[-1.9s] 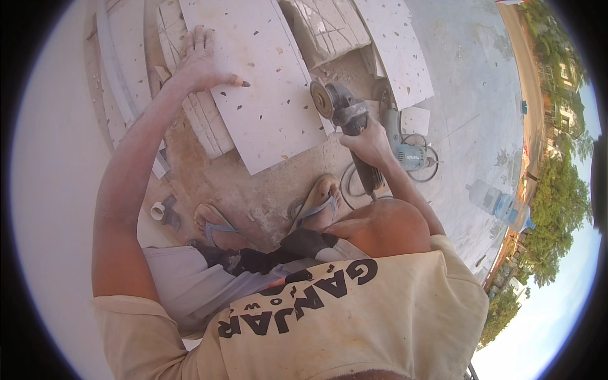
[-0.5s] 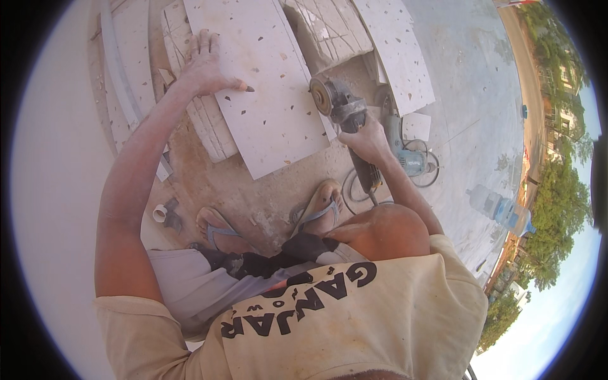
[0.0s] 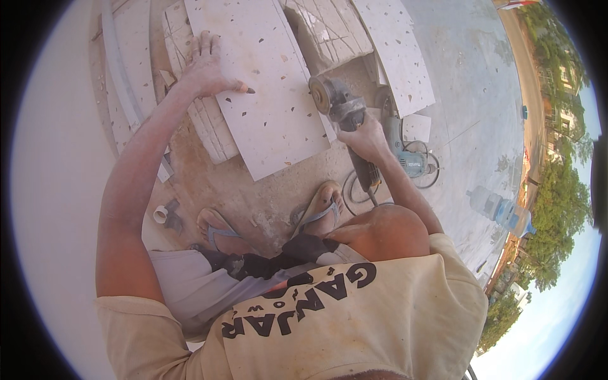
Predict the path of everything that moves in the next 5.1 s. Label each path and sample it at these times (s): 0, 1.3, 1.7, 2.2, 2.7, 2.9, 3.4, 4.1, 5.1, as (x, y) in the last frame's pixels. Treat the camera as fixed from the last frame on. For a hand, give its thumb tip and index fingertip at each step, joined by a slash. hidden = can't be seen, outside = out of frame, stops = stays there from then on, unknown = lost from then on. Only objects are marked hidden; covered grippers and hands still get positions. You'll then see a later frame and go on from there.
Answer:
dark grey angle grinder: (347, 112) (344, 101) (344, 101) (341, 99) (341, 99) (341, 98) (338, 86) (338, 85) (335, 76)
right hand: (342, 134)/(355, 120) (337, 121)/(352, 108) (337, 122)/(350, 109) (335, 120)/(349, 109) (334, 119)/(346, 106) (335, 119)/(348, 105) (330, 106)/(345, 97) (329, 104)/(343, 95) (328, 96)/(341, 85)

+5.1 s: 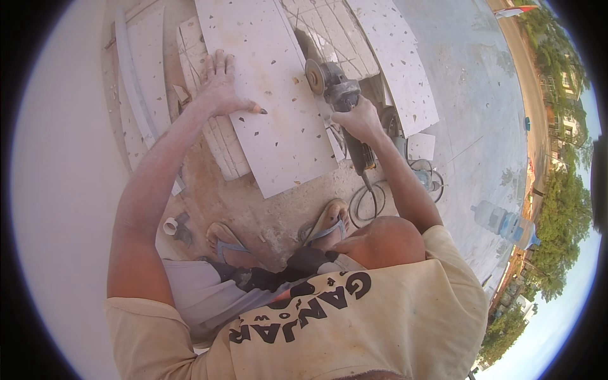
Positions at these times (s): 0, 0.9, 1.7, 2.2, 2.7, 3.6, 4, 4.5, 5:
dark grey angle grinder: (343, 97) (341, 93) (339, 92) (338, 86) (337, 82) (346, 139) (342, 167) (354, 139) (344, 122)
large white speckled tile: (271, 92) (270, 91) (269, 91) (269, 90) (269, 89) (260, 92) (260, 113) stops
right hand: (336, 117)/(348, 106) (334, 114)/(346, 103) (331, 112)/(345, 103) (332, 106)/(345, 97) (330, 101)/(344, 92) (334, 151)/(335, 139) (330, 181)/(330, 167) (342, 157)/(353, 139) (335, 141)/(350, 125)

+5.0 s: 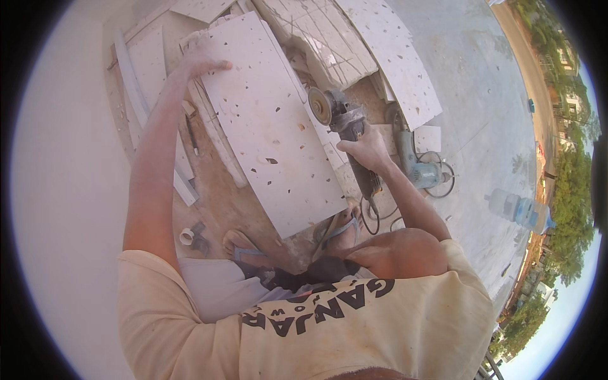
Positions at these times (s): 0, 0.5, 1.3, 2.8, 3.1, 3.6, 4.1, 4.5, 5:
dark grey angle grinder: (349, 125) (344, 126) (342, 116) (339, 101) (338, 98) (338, 99) (335, 92) (333, 88) (332, 85)
left hand: (225, 62)/(207, 32) (232, 75)/(208, 34) unknown
right hand: (342, 145)/(355, 128) (340, 148)/(353, 133) (336, 136)/(348, 121) (334, 119)/(344, 108) (334, 117)/(344, 108) (334, 116)/(345, 107) (331, 110)/(342, 102) (329, 104)/(341, 96) (328, 102)/(337, 96)

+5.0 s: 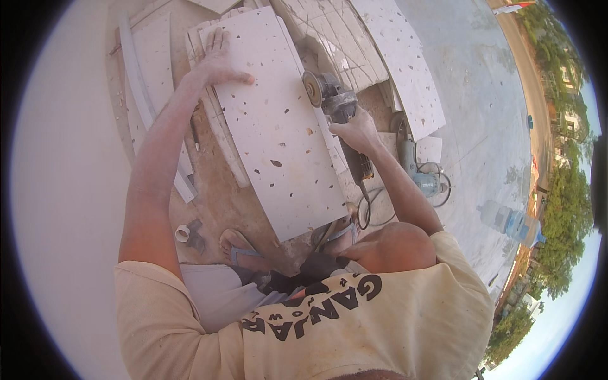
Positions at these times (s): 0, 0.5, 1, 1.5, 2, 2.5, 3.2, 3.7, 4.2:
dark grey angle grinder: (340, 106) (338, 99) (338, 98) (336, 92) (334, 88) (332, 85) (331, 80) (328, 75) (327, 75)
right hand: (335, 127)/(344, 116) (333, 120)/(343, 110) (331, 119)/(341, 108) (330, 112)/(341, 105) (329, 108)/(342, 101) (328, 104)/(341, 97) (325, 99)/(338, 91) (321, 94)/(334, 85) (320, 93)/(335, 83)

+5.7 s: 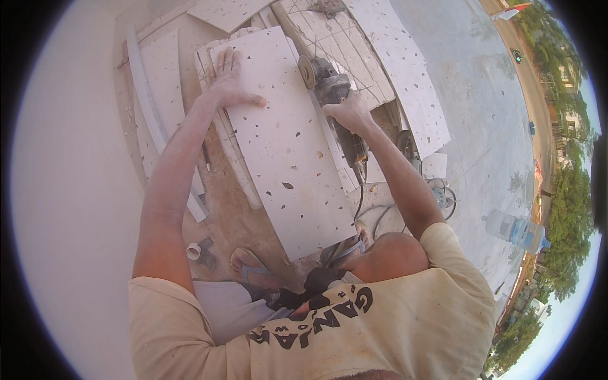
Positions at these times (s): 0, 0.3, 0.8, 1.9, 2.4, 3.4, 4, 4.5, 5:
dark grey angle grinder: (333, 91) (332, 87) (332, 82) (328, 77) (328, 75) (327, 75) (326, 72) (324, 67) (324, 65)
right hand: (328, 111)/(342, 106) (326, 105)/(341, 97) (325, 100)/(341, 91) (323, 93)/(336, 87) (322, 91)/(336, 86) (322, 91)/(334, 86) (320, 88)/(332, 84) (318, 82)/(329, 80) (317, 79)/(328, 78)

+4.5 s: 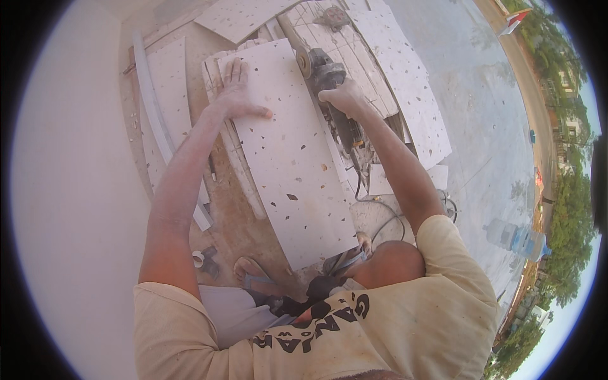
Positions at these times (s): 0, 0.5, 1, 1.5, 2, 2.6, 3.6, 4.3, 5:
dark grey angle grinder: (330, 82) (329, 79) (329, 77) (327, 75) (326, 73) (326, 69) (385, 124) (390, 130) (390, 110)
right hand: (324, 97)/(334, 95) (322, 94)/(333, 93) (321, 92)/(333, 92) (319, 89)/(332, 90) (318, 87)/(331, 88) (317, 83)/(331, 84) (377, 142)/(382, 134) (378, 146)/(383, 134) (380, 132)/(386, 114)

